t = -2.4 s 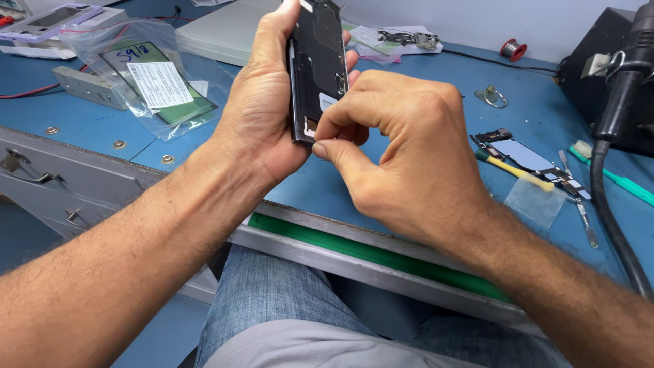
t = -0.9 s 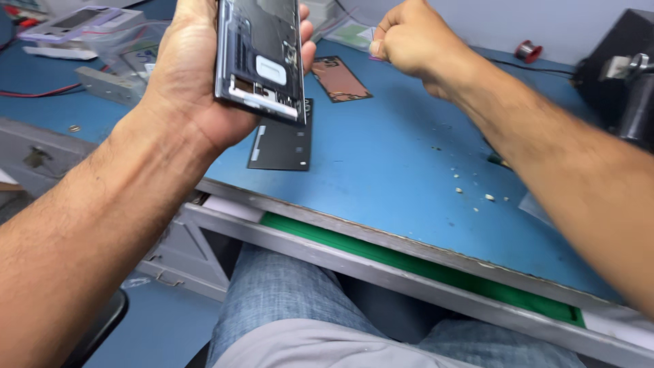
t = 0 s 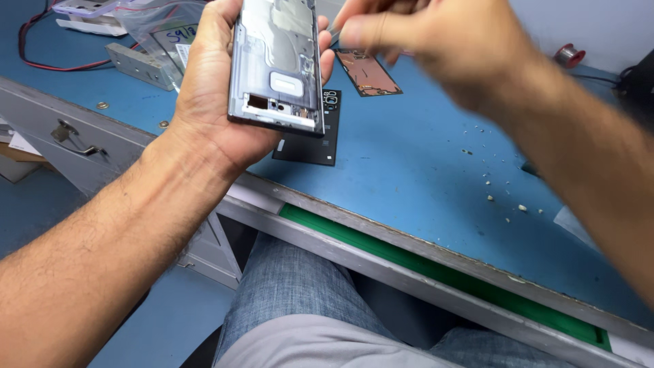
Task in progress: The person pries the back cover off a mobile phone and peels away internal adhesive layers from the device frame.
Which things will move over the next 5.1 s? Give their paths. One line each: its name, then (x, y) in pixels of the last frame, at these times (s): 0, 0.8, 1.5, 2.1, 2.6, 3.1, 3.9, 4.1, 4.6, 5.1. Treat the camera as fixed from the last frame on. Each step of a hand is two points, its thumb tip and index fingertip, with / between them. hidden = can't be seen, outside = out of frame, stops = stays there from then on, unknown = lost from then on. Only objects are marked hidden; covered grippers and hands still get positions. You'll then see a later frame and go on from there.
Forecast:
black phone frame: (278, 51) (343, 66) (359, 75) (328, 65) (324, 61) (324, 60) (382, 103) (399, 114) (434, 124) (446, 122)
left hand: outside/(302, 3) outside/(364, 31) (335, 6)/(388, 30) (298, 7)/(365, 7) outside outside/(359, 8) (342, 17)/(430, 36) (362, 25)/(451, 55) (398, 35)/(480, 78) (411, 24)/(496, 53)
right hand: (361, 42)/(352, 32) (357, 153)/(358, 145) (366, 159)/(374, 153) (403, 23)/(405, 27) (386, 41)/(386, 43) (420, 29)/(422, 31) (465, 141)/(460, 98) (436, 174)/(439, 116) (472, 140)/(477, 127) (489, 130)/(499, 118)

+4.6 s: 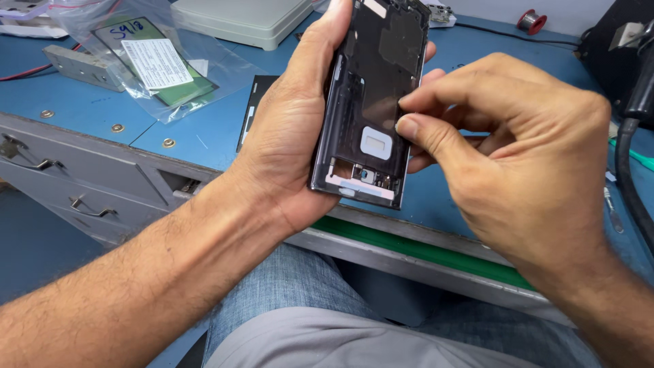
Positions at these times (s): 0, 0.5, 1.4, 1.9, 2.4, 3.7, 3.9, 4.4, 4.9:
black phone frame: (374, 100) (384, 97) (377, 95) (388, 107) (388, 114) (392, 136) (375, 120) (370, 114) (372, 122)
small translucent adhesive film scraps: hidden hidden (420, 97) (420, 97) (414, 138) (412, 164) (415, 167) (414, 117) (389, 149)
left hand: (325, 10)/(412, 50) outside/(424, 23) (313, 6)/(418, 15) (344, 6)/(427, 45) (355, 24)/(423, 61) (393, 48)/(414, 97) (376, 29)/(403, 79) (340, 23)/(393, 57) (349, 44)/(379, 78)
right hand: (408, 112)/(410, 98) (421, 100)/(428, 87) (435, 92)/(447, 74) (450, 115)/(446, 106) (422, 133)/(426, 125) (420, 166)/(430, 157) (436, 172)/(441, 174) (424, 147)/(427, 127) (404, 161)/(399, 151)

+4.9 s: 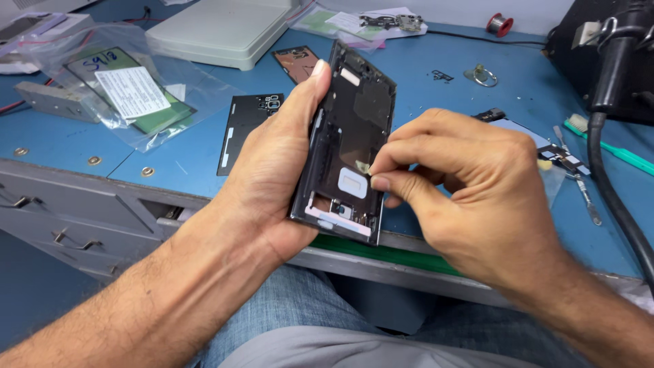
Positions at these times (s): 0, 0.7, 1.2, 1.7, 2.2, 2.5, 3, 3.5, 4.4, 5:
black phone frame: (347, 141) (343, 128) (339, 135) (341, 131) (348, 134) (357, 122) (347, 120) (359, 132) (350, 123) (353, 120)
small translucent adhesive film scraps: (364, 168) (379, 130) (362, 162) (377, 148) (370, 159) (369, 154) (368, 146) (375, 159) (376, 145) (412, 132)
left hand: (318, 69)/(351, 98) (306, 46)/(344, 79) (307, 50)/(344, 76) (309, 48)/(355, 80) (332, 42)/(354, 76) (355, 32)/(385, 44) (325, 37)/(350, 66) (355, 46)/(384, 56) (324, 45)/(352, 63) (318, 45)/(361, 66)
right hand: (381, 177)/(375, 169) (390, 166)/(389, 145) (386, 173)/(378, 166) (391, 172)/(385, 163) (379, 176)/(384, 164) (379, 175)/(385, 158) (393, 160)/(387, 146) (385, 176)/(389, 166) (393, 154)/(392, 156) (418, 113)/(408, 135)

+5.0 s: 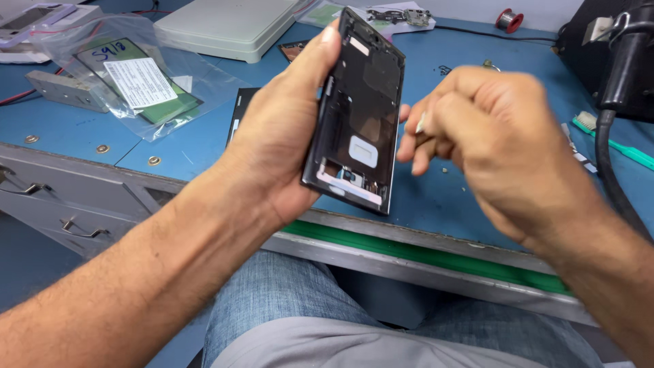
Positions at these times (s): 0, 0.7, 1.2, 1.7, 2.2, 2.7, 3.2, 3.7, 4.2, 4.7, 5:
black phone frame: (360, 112) (340, 117) (354, 107) (356, 111) (359, 118) (347, 99) (361, 99) (356, 97) (364, 104) (367, 108) (356, 111)
small translucent adhesive film scraps: (420, 126) (337, 97) hidden hidden hidden hidden hidden hidden hidden (376, 119) (415, 67)
left hand: (327, 35)/(370, 58) (306, 21)/(360, 69) (323, 25)/(364, 74) (329, 29)/(366, 83) (338, 39)/(373, 93) (314, 22)/(368, 48) (346, 30)/outside (344, 18)/outside (345, 50)/(364, 2) (346, 39)/outside (310, 22)/(384, 46)
right hand: (427, 107)/(416, 129) (347, 83)/(341, 84) (353, 97)/(352, 102) (357, 104)/(356, 110) (356, 107)/(362, 123) (358, 105)/(346, 99) (363, 108)/(367, 135) (363, 107)/(356, 110) (366, 117)/(370, 142) (390, 95)/(384, 141) (448, 60)/(429, 74)

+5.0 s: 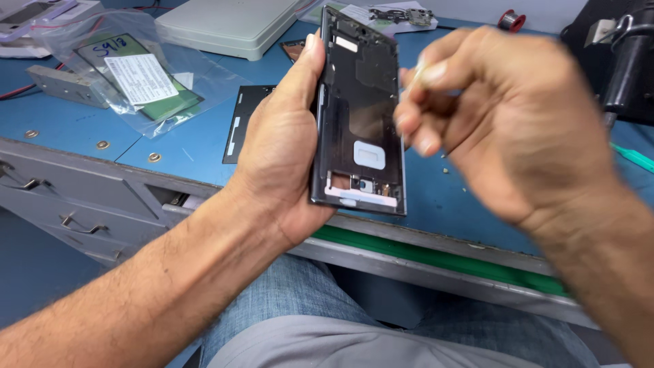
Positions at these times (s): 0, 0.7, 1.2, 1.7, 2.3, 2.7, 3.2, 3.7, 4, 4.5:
black phone frame: (360, 112) (382, 128) (380, 128) (375, 125) (375, 128) (374, 130) (367, 128) (345, 144) (344, 143) (349, 149)
small translucent adhesive film scraps: (420, 70) (487, 40) (490, 51) (479, 51) (539, 53) (515, 66) (491, 80) (427, 84) (399, 113) (401, 114)
left hand: (315, 22)/(389, 48) (333, 44)/(415, 53) (335, 43)/(420, 59) (327, 45)/(424, 53) (329, 46)/(422, 61) (326, 55)/(415, 70) (320, 56)/(405, 71) (361, 76)/(390, 57) (398, 109)/(392, 120) (399, 118)/(394, 131)
right hand: (453, 63)/(434, 76) (505, 23)/(473, 36) (501, 20)/(479, 44) (505, 43)/(515, 51) (510, 17)/(543, 63) (498, 36)/(499, 84) (478, 84)/(470, 98) (455, 81)/(432, 88) (419, 116)/(405, 116) (419, 124)/(407, 115)

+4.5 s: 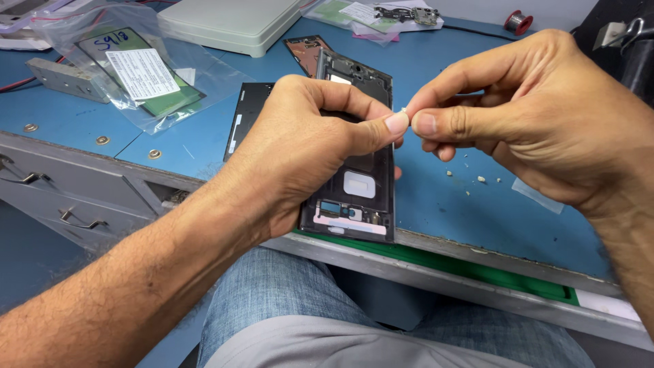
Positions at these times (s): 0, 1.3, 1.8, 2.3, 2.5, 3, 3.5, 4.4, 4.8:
black phone frame: (353, 148) (340, 144) (337, 125) (315, 95) (323, 93) (377, 127) (396, 139) (410, 147) (416, 150)
left hand: (404, 119)/(398, 131) (362, 113)/(359, 65) (334, 105)/(287, 48) (300, 32)/(315, 22) (299, 25)/outside (391, 78)/(356, 18) (401, 93)/(363, 29) (432, 116)/(386, 27) (431, 119)/(385, 30)
right hand: (423, 124)/(412, 115) (338, 38)/(332, 42) (342, 38)/(328, 43) (375, 20)/(373, 33) (417, 69)/(401, 76) (424, 95)/(403, 101) (455, 67)/(419, 95) (456, 96)/(445, 106) (461, 75)/(424, 95)

